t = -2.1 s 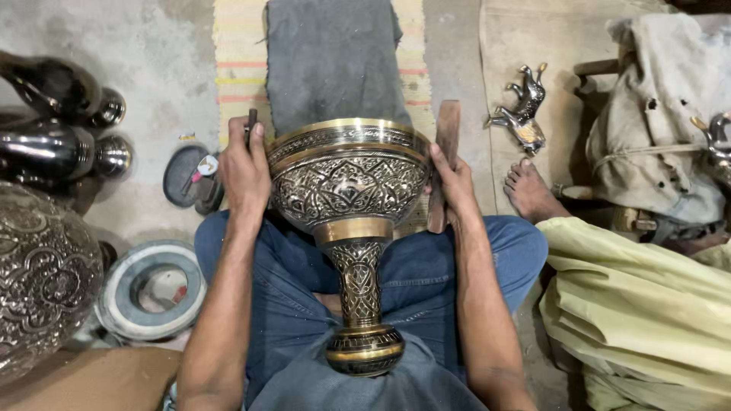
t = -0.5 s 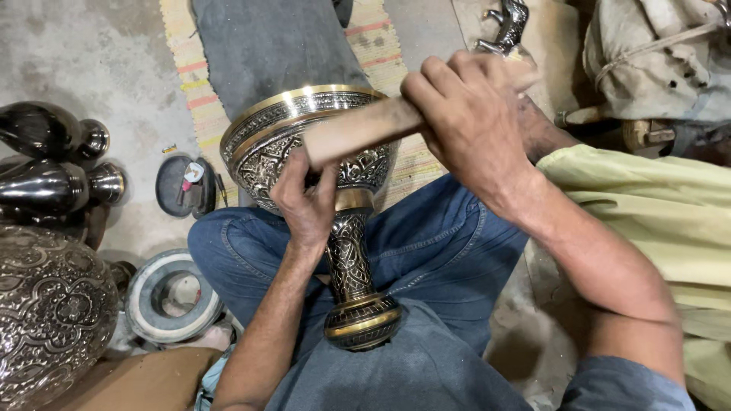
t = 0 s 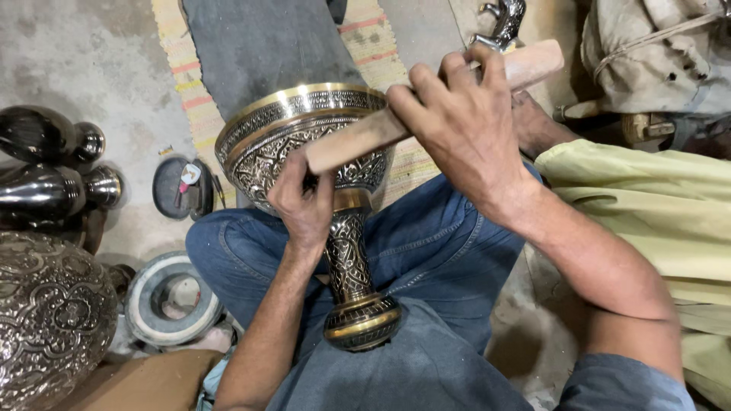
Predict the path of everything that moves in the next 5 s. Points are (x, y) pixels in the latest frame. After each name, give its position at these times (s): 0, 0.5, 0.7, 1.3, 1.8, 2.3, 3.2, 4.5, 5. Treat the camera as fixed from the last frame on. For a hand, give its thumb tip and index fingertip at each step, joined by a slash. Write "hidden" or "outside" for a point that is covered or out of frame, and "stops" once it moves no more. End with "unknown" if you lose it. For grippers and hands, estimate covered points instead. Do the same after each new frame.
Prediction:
flat wooden mallet stick: (434, 106) (421, 112) (423, 112) (431, 112) (445, 115) (454, 120) (416, 94) (339, 79) (352, 91)
small metal chisel: (311, 179) (316, 169) (318, 168) (321, 163) (321, 168) (329, 166) (302, 152) (288, 192) (292, 196)
left hand: (327, 154)/(310, 142) (336, 151)/(324, 144) (337, 151)/(324, 141) (342, 148)/(328, 138) (344, 148)/(333, 141) (349, 152)/(341, 137) (328, 140)/(316, 133) (306, 174)/(294, 169) (308, 173)/(291, 168)
right hand: (407, 99)/(412, 95) (424, 119)/(416, 94) (428, 124)/(422, 92) (437, 120)/(430, 91) (438, 115)/(435, 92) (445, 129)/(442, 97) (413, 128)/(424, 91) (334, 96)/(303, 64) (334, 94)/(317, 79)

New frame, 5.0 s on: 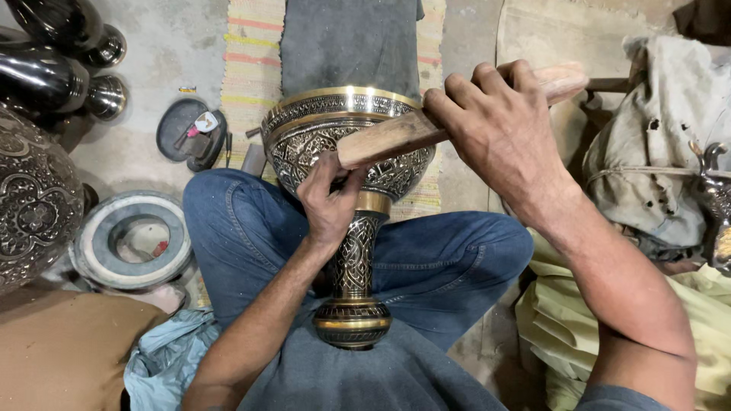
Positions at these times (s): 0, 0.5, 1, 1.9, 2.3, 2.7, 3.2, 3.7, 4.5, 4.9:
flat wooden mallet stick: (463, 116) (479, 124) (461, 131) (483, 142) (477, 146) (486, 148) (474, 149) (486, 164) stops
small metal chisel: (339, 179) (341, 177) (348, 167) (348, 177) (352, 176) (355, 178) (362, 168) (364, 180) (367, 179) (374, 179)
left hand: (362, 165)/(351, 155) (364, 159)/(356, 148) (373, 159)/(365, 147) (376, 163)/(371, 148) (378, 168)/(373, 148) (381, 169)/(377, 151) (384, 168)/(379, 150) (380, 171)/(383, 151) (385, 174)/(388, 156) (391, 179)/(398, 159)
right hand: (444, 112)/(439, 94) (455, 125)/(456, 103) (461, 129)/(467, 109) (470, 136)/(470, 119) (471, 143)/(476, 128) (477, 145)/(478, 127) (475, 158)/(481, 138) (481, 163)/(484, 145) (481, 174)/(487, 152) (481, 177)/(487, 155)

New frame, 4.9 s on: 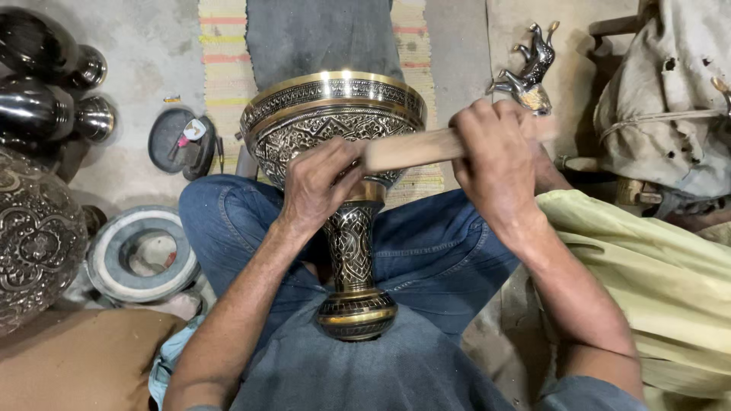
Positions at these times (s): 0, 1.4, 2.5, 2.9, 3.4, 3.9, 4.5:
flat wooden mallet stick: (461, 142) (424, 91) (428, 85) (424, 78) (438, 65) (419, 85) (419, 85)
small metal chisel: (348, 167) (304, 93) (342, 81) (337, 76) (335, 77) (335, 80) (332, 85)
left hand: (368, 165)/(370, 143) (332, 106)/(330, 72) (348, 98)/(363, 69) (347, 98)/(361, 66) (346, 101)/(358, 72) stops
right hand: (459, 151)/(460, 126) (429, 117)/(433, 77) (432, 93)/(447, 82) (428, 90)/(442, 76) (427, 92)/(448, 80) (424, 96)/(437, 81) (418, 93)/(433, 76)

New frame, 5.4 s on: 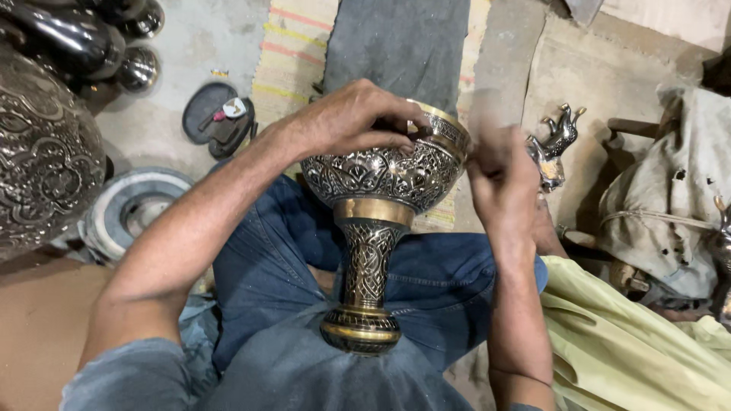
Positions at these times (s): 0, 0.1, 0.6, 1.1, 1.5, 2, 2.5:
flat wooden mallet stick: (488, 139) (479, 155) (484, 139) (476, 147) (453, 79) (448, 39) (472, 59)
small metal chisel: (402, 127) (400, 130) (397, 130) (394, 132) (365, 109) (368, 118) (367, 122)
left hand: (403, 149)/(419, 130) (404, 149)/(422, 130) (400, 151)/(418, 134) (400, 153)/(417, 133) (386, 112)/(378, 94) (387, 124)/(375, 108) (391, 124)/(382, 111)
right hand: (473, 157)/(497, 149) (477, 163)/(493, 147) (470, 165)/(495, 152) (476, 161)/(494, 144) (465, 100)/(467, 61) (456, 42)/(455, 29) (460, 64)/(465, 40)

